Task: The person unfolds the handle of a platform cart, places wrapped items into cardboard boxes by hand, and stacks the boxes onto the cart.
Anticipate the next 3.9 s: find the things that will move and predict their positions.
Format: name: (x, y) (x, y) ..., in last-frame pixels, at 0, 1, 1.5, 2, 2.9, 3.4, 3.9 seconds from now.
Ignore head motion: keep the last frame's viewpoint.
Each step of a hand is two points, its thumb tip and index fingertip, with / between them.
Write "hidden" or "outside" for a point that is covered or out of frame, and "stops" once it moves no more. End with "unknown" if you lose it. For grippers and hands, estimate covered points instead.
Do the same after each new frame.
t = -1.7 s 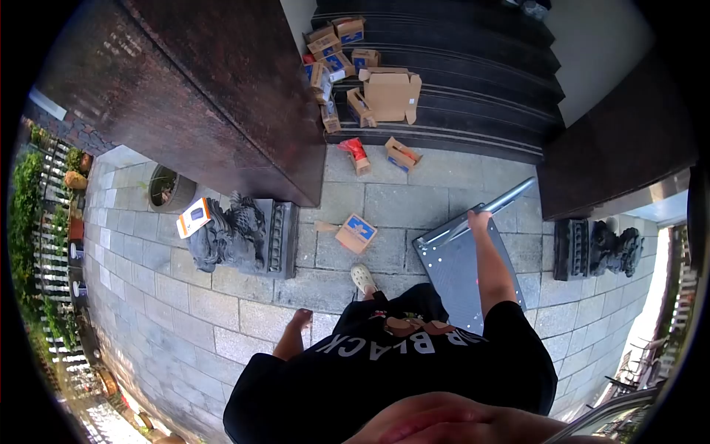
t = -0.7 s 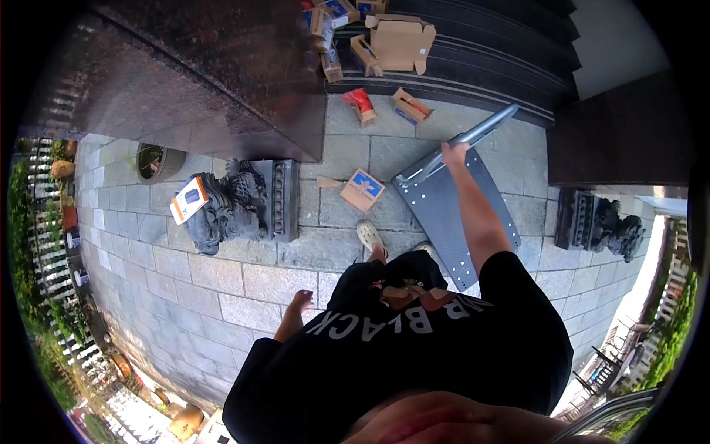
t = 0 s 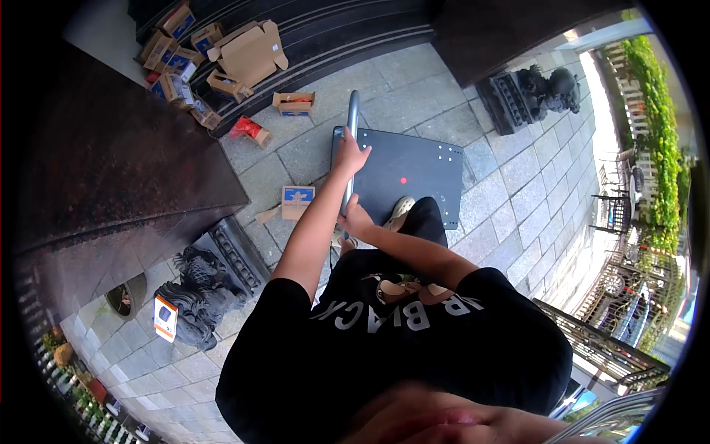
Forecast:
gray platform cart: (397, 178) (428, 175) (455, 181) (430, 185) (451, 233) (469, 251) (474, 254)
left hand: (366, 144)/(345, 128) (385, 157)/(376, 149) (435, 168)/(429, 163) (383, 195)/(378, 185) (338, 362)/(337, 360) (335, 349)/(333, 345) (336, 362)/(334, 361)
right hand: (340, 217)/(352, 200) (369, 235)/(382, 220) (422, 221)/(432, 220) (377, 250)/(385, 244) (449, 263)/(454, 260) (470, 285)/(471, 277) (464, 290)/(466, 281)

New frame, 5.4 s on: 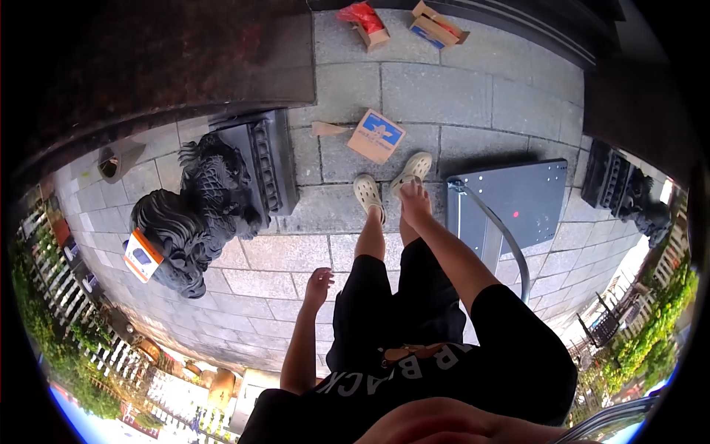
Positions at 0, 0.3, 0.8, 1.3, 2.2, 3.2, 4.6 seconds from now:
cardboard box with blue print: (376, 135) (376, 135) (392, 106) (434, 109) (591, 96) (553, 233) (501, 219)
left hand: (328, 273)/(330, 270) (332, 282)/(333, 281) (329, 267)/(330, 265) (384, 205)/(381, 196) (631, 138)/(639, 119) (617, 154)/(612, 155) (595, 148)/(592, 143)
right hand: (406, 205)/(402, 188) (370, 165)/(381, 138) (384, 126)/(397, 108) (459, 114)/(459, 111) (616, 142)/(609, 134) (560, 247)/(548, 247) (509, 216)/(505, 214)

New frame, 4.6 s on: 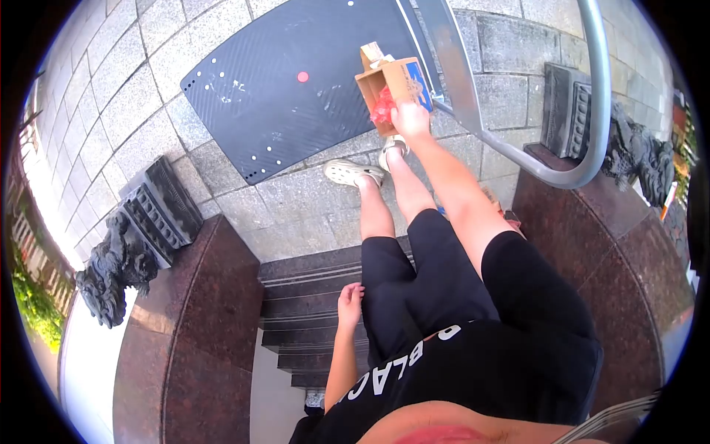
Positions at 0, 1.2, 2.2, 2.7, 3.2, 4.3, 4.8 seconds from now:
left hand: (357, 287)/(360, 285) (356, 277)/(360, 275) (356, 274)/(360, 271) (349, 271)/(353, 269) (327, 281)/(330, 279) unknown
right hand: (395, 109)/(401, 108) (405, 116)/(401, 121) (401, 152)/(405, 143) (412, 131)/(414, 128) (391, 128)/(394, 126) (475, 343)/(476, 338) outside

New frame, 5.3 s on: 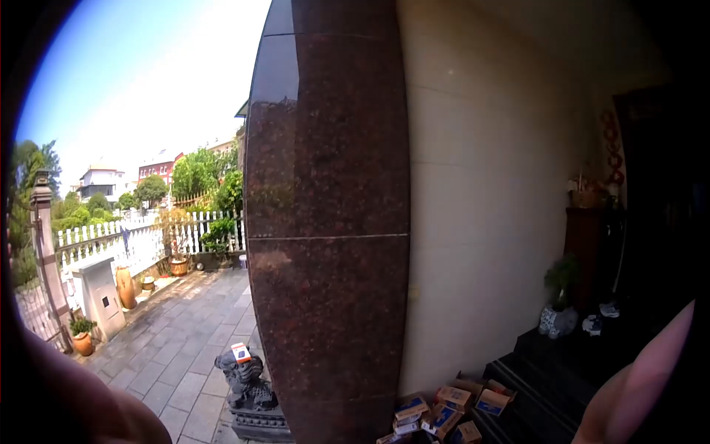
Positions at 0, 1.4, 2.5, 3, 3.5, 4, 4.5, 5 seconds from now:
left hand: (272, 400)/(279, 380) outside outside outside outside unknown

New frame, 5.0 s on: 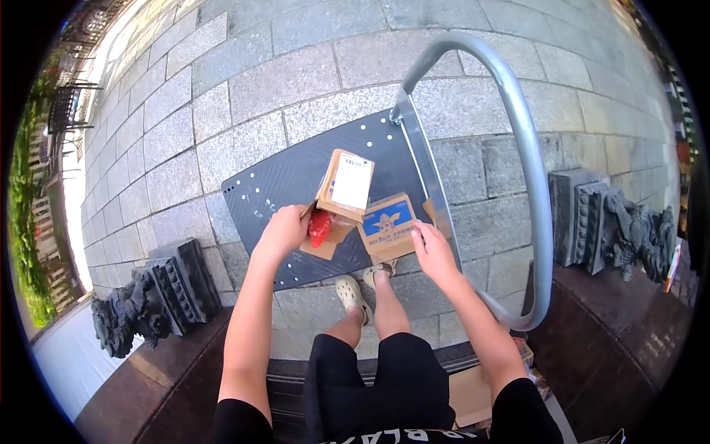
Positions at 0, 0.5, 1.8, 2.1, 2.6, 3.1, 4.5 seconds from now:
cardboard box with blue print: (389, 228) (389, 228) (391, 222) (386, 208) (385, 214) stops
open cardboard box with blue print: (341, 200) (351, 189) (371, 153) (368, 155) (367, 161) stops
left hand: (305, 217)/(306, 216) (351, 156)/(343, 156) (375, 158)/(369, 131) (367, 161)/(357, 134) (345, 181)/(341, 166) (262, 341)/(267, 338) (475, 375)/(467, 374)
right hand: (415, 233)/(416, 222) (433, 296)/(432, 285) (411, 238)/(408, 240) (404, 222)/(402, 224) (404, 244)/(418, 242) unknown

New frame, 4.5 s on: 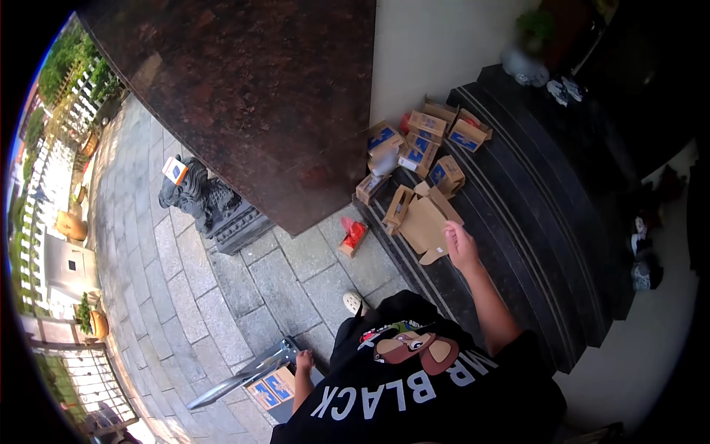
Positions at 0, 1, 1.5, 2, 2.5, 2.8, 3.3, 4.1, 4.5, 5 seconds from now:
cardboard box with blue print and loose strip: (384, 140) (384, 140) (382, 139) (385, 193) (325, 298) (334, 369) (315, 421) (303, 415) (300, 413) (304, 408)
left hand: (307, 349)/(312, 350) (302, 285)/(305, 289) (313, 296)/(314, 303) (333, 305)/(318, 310) (390, 381)/(386, 384) (401, 411)/(400, 408) (331, 438)/(338, 429) (318, 428)/(319, 426) (315, 425)/(314, 425) (319, 415)/(318, 417)
right hand: (448, 232)/(448, 222) (387, 148)/(393, 153) (386, 140)/(388, 145) (390, 190)/(391, 192) (331, 297)/(332, 297) (324, 368)/(327, 367) (318, 421)/(322, 422) (307, 414)/(312, 415) (306, 413)/(309, 413) (312, 402)/(315, 396)

